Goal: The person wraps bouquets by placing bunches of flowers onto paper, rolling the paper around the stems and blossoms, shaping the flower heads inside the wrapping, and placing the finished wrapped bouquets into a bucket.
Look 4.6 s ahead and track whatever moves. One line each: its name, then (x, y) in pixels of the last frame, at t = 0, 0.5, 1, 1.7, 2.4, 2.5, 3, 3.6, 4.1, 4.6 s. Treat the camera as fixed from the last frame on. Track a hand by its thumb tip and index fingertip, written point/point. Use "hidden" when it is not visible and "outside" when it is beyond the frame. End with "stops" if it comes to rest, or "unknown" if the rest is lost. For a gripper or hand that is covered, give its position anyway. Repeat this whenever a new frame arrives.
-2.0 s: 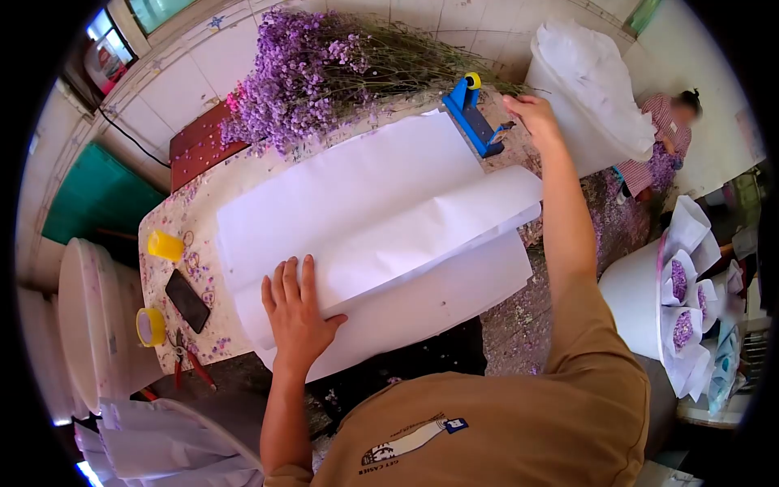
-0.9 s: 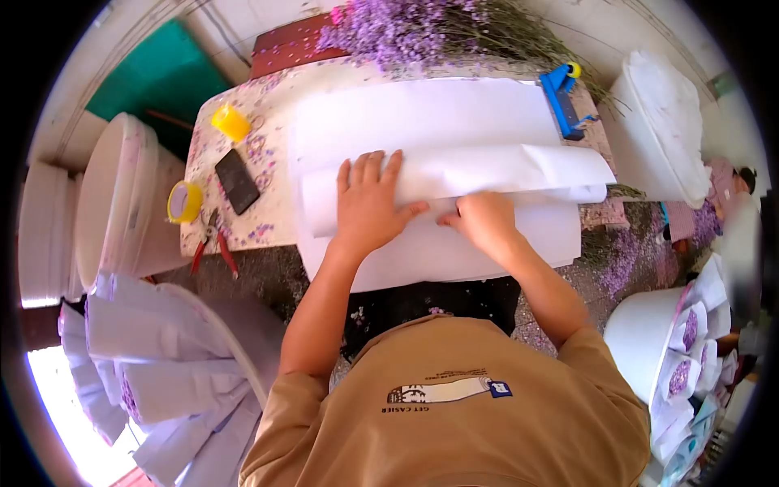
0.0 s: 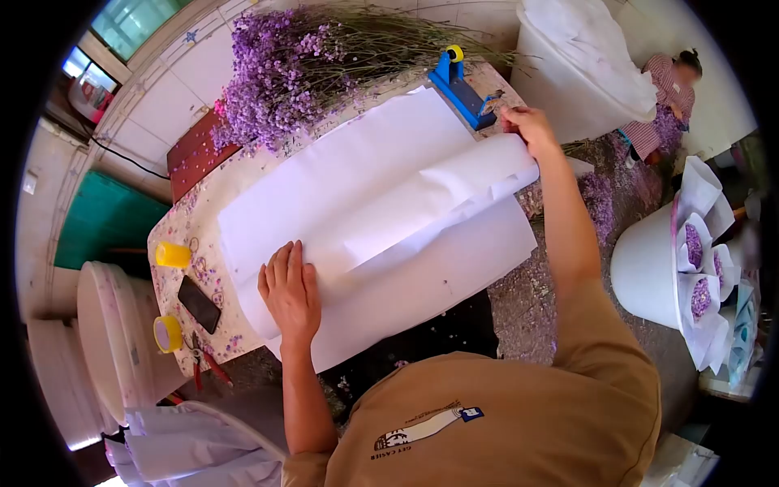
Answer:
purple bouquet wrapped in white paper: (396, 222) (347, 258) (342, 269) (379, 230) (382, 200) (383, 199) (383, 197) (397, 224) (356, 184) (363, 203)
left hand: (307, 267)/(298, 246) (251, 311)/(257, 310) (246, 310)/(256, 314) (361, 267)/(346, 214) (322, 231)/(325, 187) (325, 230)/(328, 188) (379, 205)/(383, 174) (460, 229)/(461, 182) (415, 170)/(445, 149) (450, 200)/(458, 163)
right hand: (500, 106)/(503, 111) (338, 215)/(353, 227) (282, 323)/(294, 302) (406, 241)/(369, 204) (455, 185)/(430, 155) (464, 181)/(443, 152) (494, 171)/(475, 150) (477, 201)/(468, 173) (466, 164)/(449, 146) (476, 191)/(463, 165)

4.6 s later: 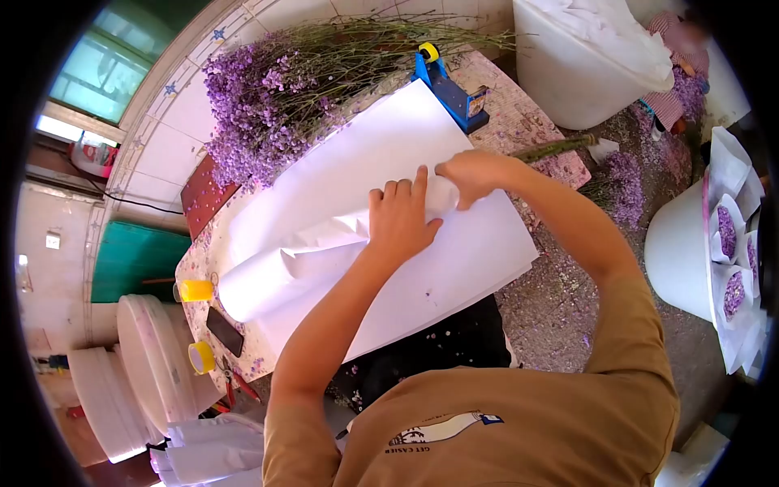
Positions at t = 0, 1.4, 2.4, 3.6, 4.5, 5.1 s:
purple bouquet wrapped in white paper: (347, 237) (413, 179) (359, 268) (471, 354) (455, 357) (442, 369)
left hand: (436, 223)/(440, 182) (497, 164)/(502, 142) (494, 271)/(493, 221) (473, 420)/(465, 366) (361, 383)/(356, 379) (362, 382)/(356, 380)
right hand: (468, 207)/(453, 178) (505, 166)/(501, 168) (529, 264)/(512, 222) (477, 390)/(492, 318) (477, 380)/(479, 328) (469, 384)/(467, 338)

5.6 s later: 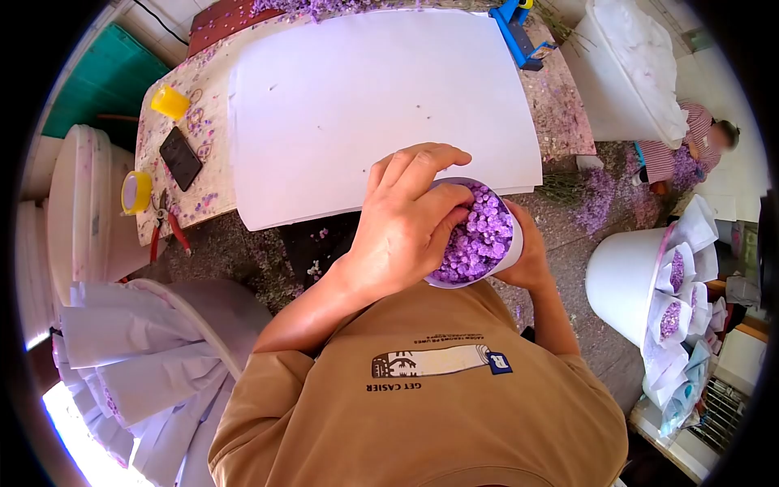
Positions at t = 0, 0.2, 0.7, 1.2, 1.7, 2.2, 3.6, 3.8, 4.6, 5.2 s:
purple bouquet wrapped in white paper: (472, 234) (469, 233) (471, 234) (469, 240) (459, 233) (456, 228) (454, 221) (451, 222) (456, 221) (468, 227)
left hand: (454, 214)/(464, 199) (436, 192)/(447, 178) (447, 206)/(453, 195) (456, 198)/(459, 190) (423, 204)/(432, 195) (405, 209)/(405, 201) (406, 243)/(408, 232) (401, 241)/(404, 230) (421, 256)/(421, 243) (446, 204)/(451, 195)

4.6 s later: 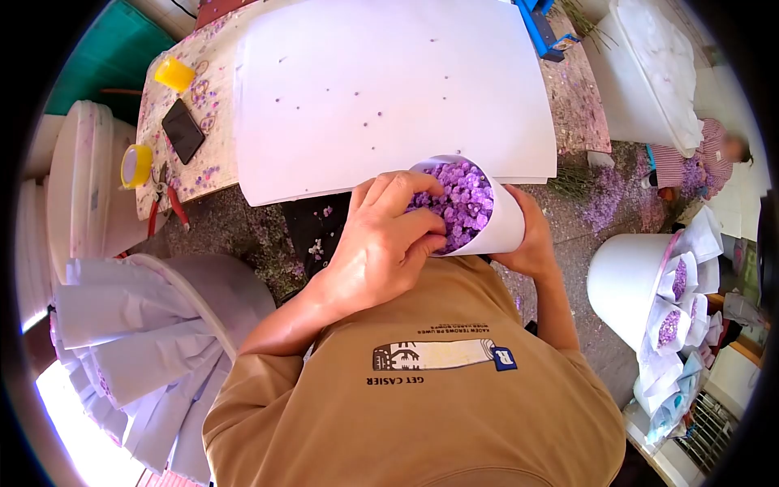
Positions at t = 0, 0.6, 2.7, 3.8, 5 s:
purple bouquet wrapped in white paper: (467, 207) (479, 214) (108, 420) hidden hidden
loose bunch of purple flowers: (589, 192) (589, 192) (589, 192) (589, 192) (612, 179)
left hand: (432, 242)/(433, 228) (462, 188)/(468, 179) (138, 420)/(125, 408) (518, 102)/(516, 99) (520, 91)/(521, 90)

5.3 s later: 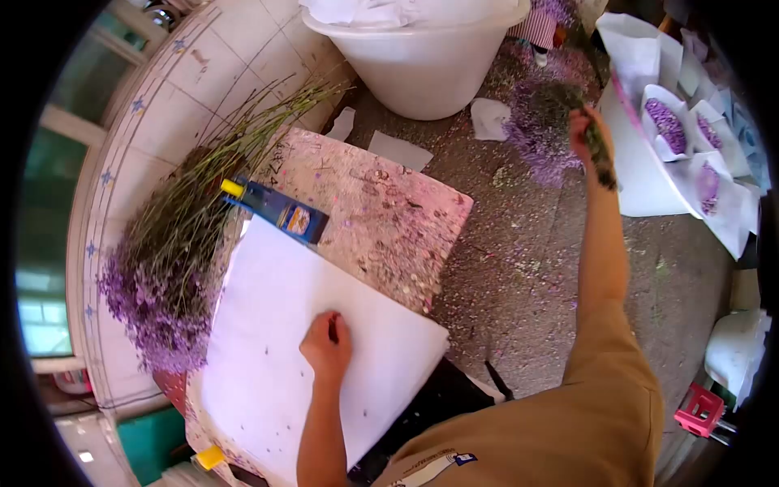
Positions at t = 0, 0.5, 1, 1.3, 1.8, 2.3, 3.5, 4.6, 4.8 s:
loose bunch of purple flowers: (560, 124) (563, 238) hidden hidden (297, 359) (274, 472) outside (290, 429) (287, 428)
left hand: (339, 318)/(338, 316) (377, 454)/(348, 434) (361, 458)/(348, 446) (378, 455)/(363, 441) (369, 482)/(348, 457) outside/(312, 470) outside (347, 320)/(331, 306) (352, 320)/(344, 306)
right hand: (583, 108)/(580, 114) (608, 116)/(611, 122) unknown

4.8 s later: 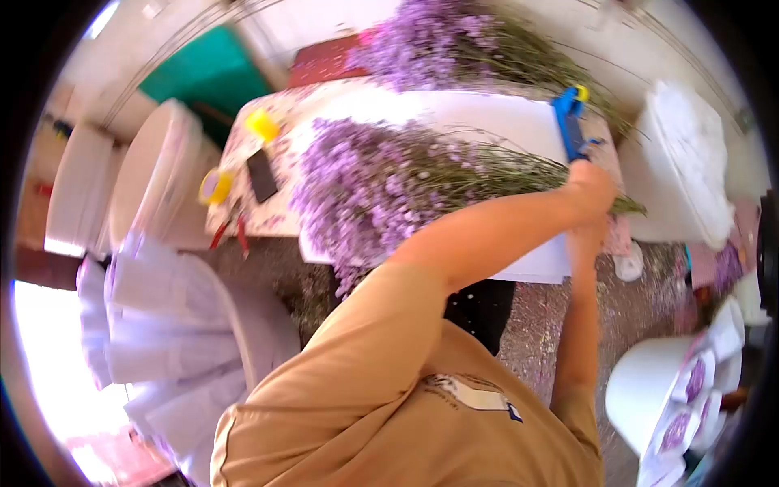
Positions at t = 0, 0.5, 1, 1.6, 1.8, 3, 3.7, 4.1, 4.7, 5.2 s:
loose bunch of purple flowers: (432, 183) (469, 174) (459, 179) (453, 194) (433, 185) (473, 188) (342, 181) (348, 188) (347, 196) (333, 208)
thin sprig of purple flowers: hidden (519, 166) (500, 180) (460, 148) (197, 181) outside hidden hidden hidden hidden
left hand: (596, 203)/(593, 195) (605, 209)/(596, 204) (588, 218)/(581, 217) outside unknown
right hand: (575, 205)/(585, 193) (598, 202)/(614, 190) (586, 205)/(601, 193) (585, 200)/(601, 193) (587, 199)/(601, 192) (593, 201)/(604, 194) (381, 223)/(402, 146) (336, 102)/(363, 109) (352, 152)/(368, 112) (375, 238)/(358, 173)

